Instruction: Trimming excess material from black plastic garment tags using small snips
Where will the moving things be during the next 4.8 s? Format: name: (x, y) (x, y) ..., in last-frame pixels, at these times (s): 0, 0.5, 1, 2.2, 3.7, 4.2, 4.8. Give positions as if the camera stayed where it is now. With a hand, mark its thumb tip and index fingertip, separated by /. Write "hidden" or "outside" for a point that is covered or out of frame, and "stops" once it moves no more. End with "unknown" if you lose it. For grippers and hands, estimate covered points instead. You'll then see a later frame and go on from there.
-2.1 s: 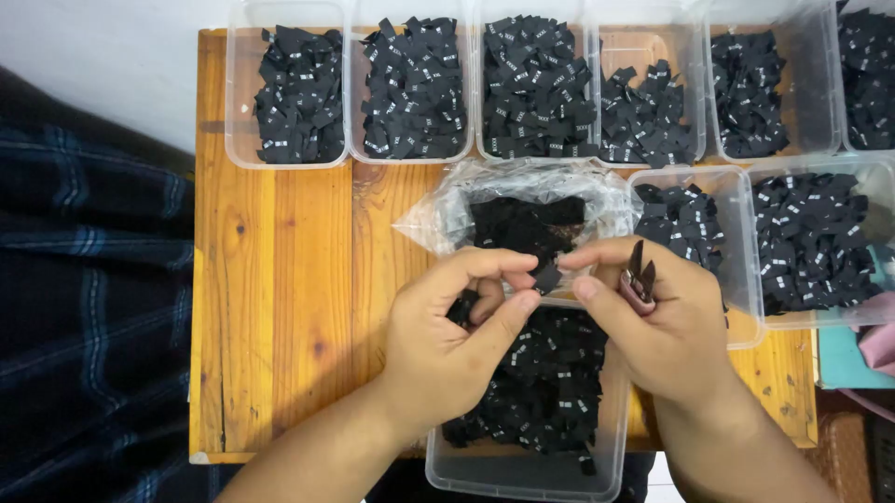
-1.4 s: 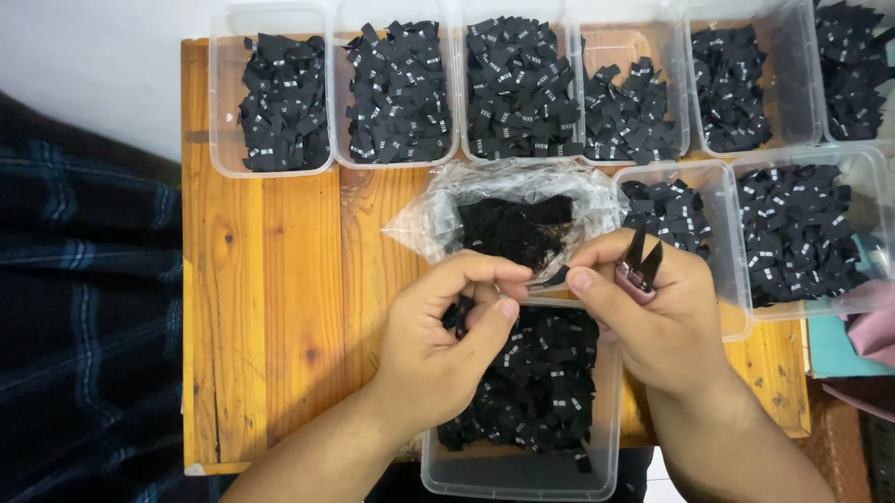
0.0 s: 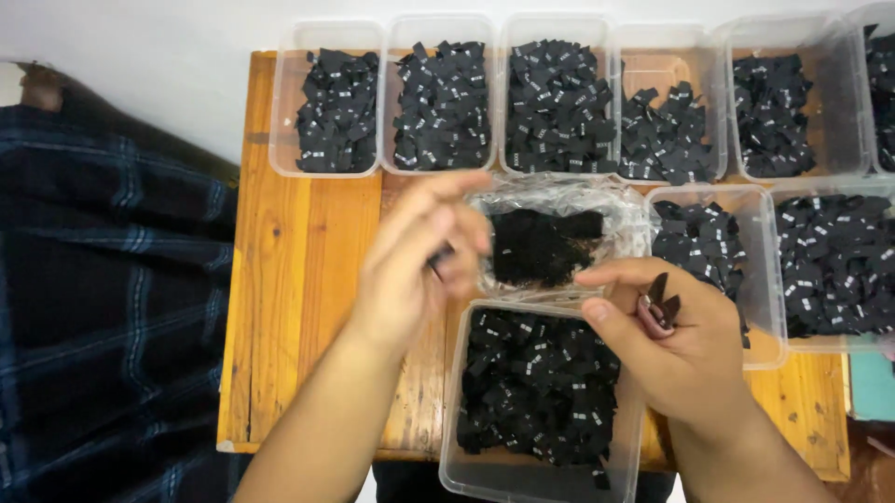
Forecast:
small pink-handled thread snips: (657, 310) (594, 348) (607, 326) (631, 314) (636, 298) (578, 295) (578, 308)
black garment tag: hidden hidden (535, 316) (534, 299) (553, 298) (540, 297) (543, 305)
small bunch of black garment tags: (439, 258) (505, 328) hidden (479, 317) (482, 317) (471, 309) (475, 314)
left hand: (450, 205)/(491, 180) (504, 299)/(550, 231) (521, 299)/(547, 241) (530, 297)/(539, 298) (556, 302)/(560, 285) (530, 295)/(537, 296) (538, 304)/(547, 304)
right hand: (591, 302)/(584, 279) (507, 357)/(521, 322) (536, 325)/(544, 316) (564, 305)/(568, 287) (576, 299)/(573, 296) (577, 310)/(553, 279) (563, 321)/(547, 290)

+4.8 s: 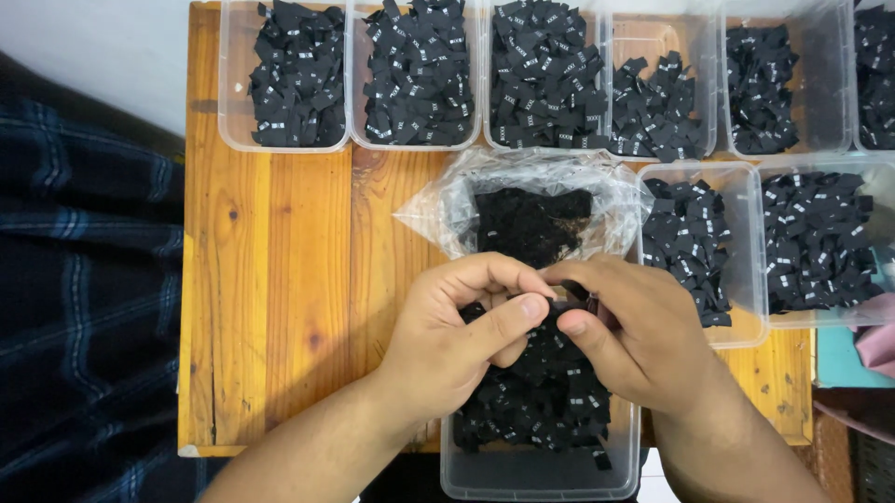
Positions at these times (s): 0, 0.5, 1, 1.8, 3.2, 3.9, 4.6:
small pink-handled thread snips: (580, 300) (579, 304) (578, 309) (626, 301) (566, 296) (565, 298) (559, 295)
black garment tag: (545, 300) (538, 297) (540, 301) (544, 286) (534, 279) stops
left hand: (541, 300)/(549, 299) (545, 301)/(549, 301) (546, 307)/(551, 301) (539, 292)/(541, 282) (529, 285)/(539, 283) stops
right hand: (567, 317)/(544, 281) (567, 322)/(553, 295) (566, 324)/(548, 301) (578, 322)/(571, 282) (563, 310)/(538, 296) (561, 307)/(536, 301) (564, 305)/(540, 306)

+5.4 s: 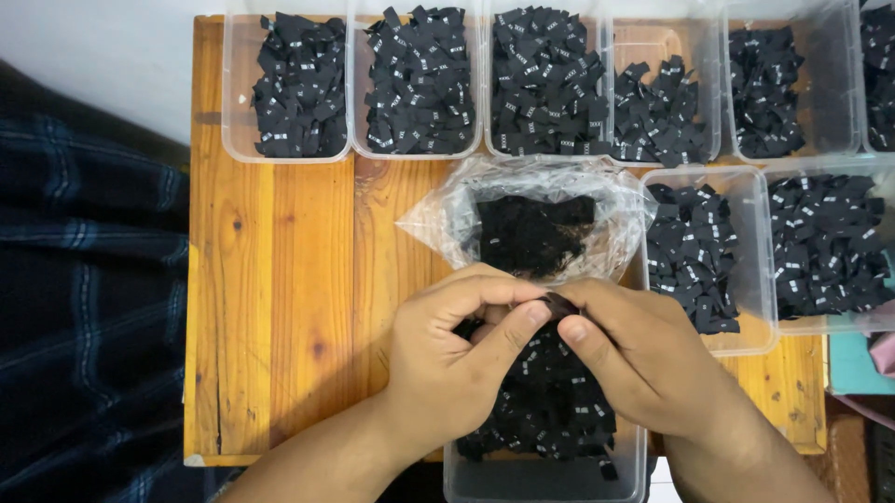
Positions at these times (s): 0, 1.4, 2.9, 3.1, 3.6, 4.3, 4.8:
right hand: (569, 322)/(541, 306) (570, 329)/(543, 317) (571, 326)/(550, 321) (571, 325)/(547, 320) (571, 326)/(547, 318) (573, 322)/(556, 326) (571, 329)/(548, 321)

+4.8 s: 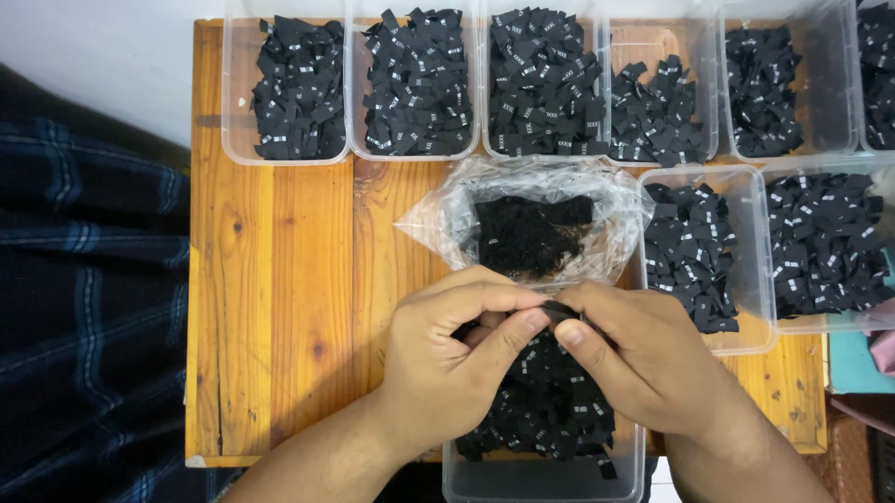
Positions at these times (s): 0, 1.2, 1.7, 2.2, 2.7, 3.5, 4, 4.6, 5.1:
small pink-handled thread snips: (564, 312) (629, 308) (635, 311) (645, 310) (655, 313) (618, 329) (587, 345) (599, 341) (619, 328)
black garment tag: hidden hidden hidden hidden hidden (505, 331) (516, 341) (530, 327) (539, 304)
small bunch of black garment tags: (464, 330) (464, 334) (469, 337) (319, 218) (311, 226) hidden hidden hidden hidden
left hand: (542, 312)/(548, 306) (531, 310)/(546, 280) (547, 320)/(550, 297) (367, 174)/(370, 165) (351, 175)/(337, 124) (492, 329)/(544, 240) (502, 326)/(535, 230) (509, 321)/(538, 235) (550, 326)/(568, 269)
right hand: (568, 328)/(545, 321) (580, 306)/(572, 289) (580, 306)/(575, 305) (594, 309)/(582, 261) (596, 302)/(590, 271) (556, 310)/(562, 281) (516, 337)/(526, 323) (530, 340)/(538, 322) (559, 309)/(555, 287)

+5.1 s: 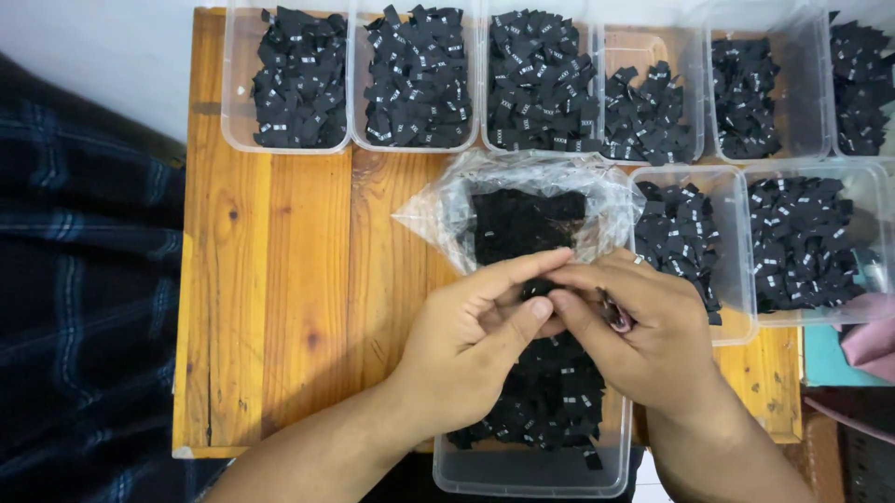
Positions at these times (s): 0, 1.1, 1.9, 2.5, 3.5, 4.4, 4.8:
small pink-handled thread snips: (614, 313) (642, 305) (641, 306) (634, 310) (553, 302) stops
black garment tag: (538, 289) (560, 303) (554, 296) (550, 296) (521, 288) stops
small bunch of black garment tags: hidden (504, 296) (488, 312) (482, 313) (474, 308) stops
left hand: (550, 308)/(567, 255) (553, 311)/(554, 289) (549, 305)/(546, 292) (545, 301)/(543, 298) (522, 290)/(527, 290) stops
right hand: (557, 296)/(553, 274) (579, 296)/(568, 279) (570, 298)/(570, 287) (568, 299)/(566, 291) (556, 320)/(532, 296) stops

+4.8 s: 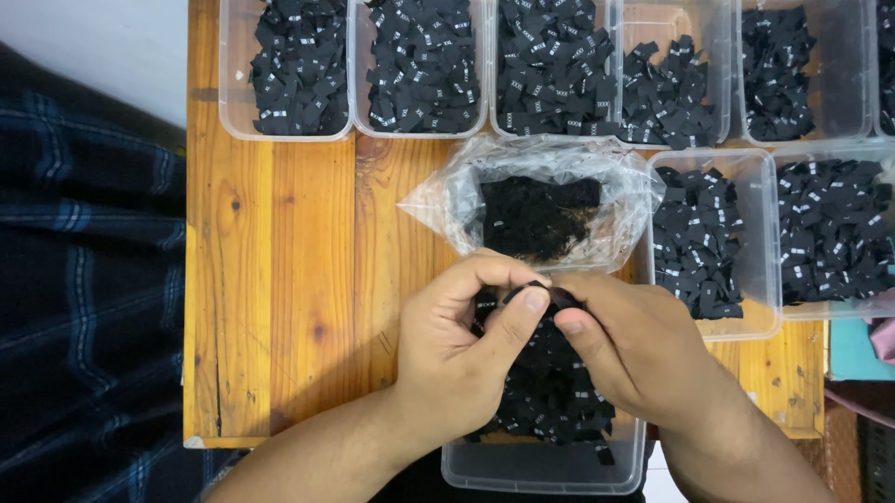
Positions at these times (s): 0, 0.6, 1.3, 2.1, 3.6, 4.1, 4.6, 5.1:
small pink-handled thread snips: (564, 299) (565, 300) (629, 314) (631, 316) (646, 307) (644, 311) (654, 306) (619, 308)
black garment tag: (534, 286) (536, 291) (547, 293) hidden (561, 302) (566, 305) (566, 303) (526, 272)
small bunch of black garment tags: (484, 306) (484, 309) (489, 305) (492, 328) (489, 310) (482, 329) (479, 328) (474, 286)
left hand: (536, 292)/(541, 288) (540, 297)/(541, 290) (542, 300)/(560, 281) (566, 322)/(578, 299) (547, 310)/(539, 303) (565, 314)/(568, 297) (561, 308)/(571, 295) (519, 275)/(532, 266)
right hand: (566, 319)/(542, 293) (568, 318)/(540, 291) (563, 319)/(569, 289) (555, 326)/(563, 308) (573, 320)/(575, 294) (573, 311)/(579, 306) (584, 300)/(584, 291) (636, 317)/(564, 304)

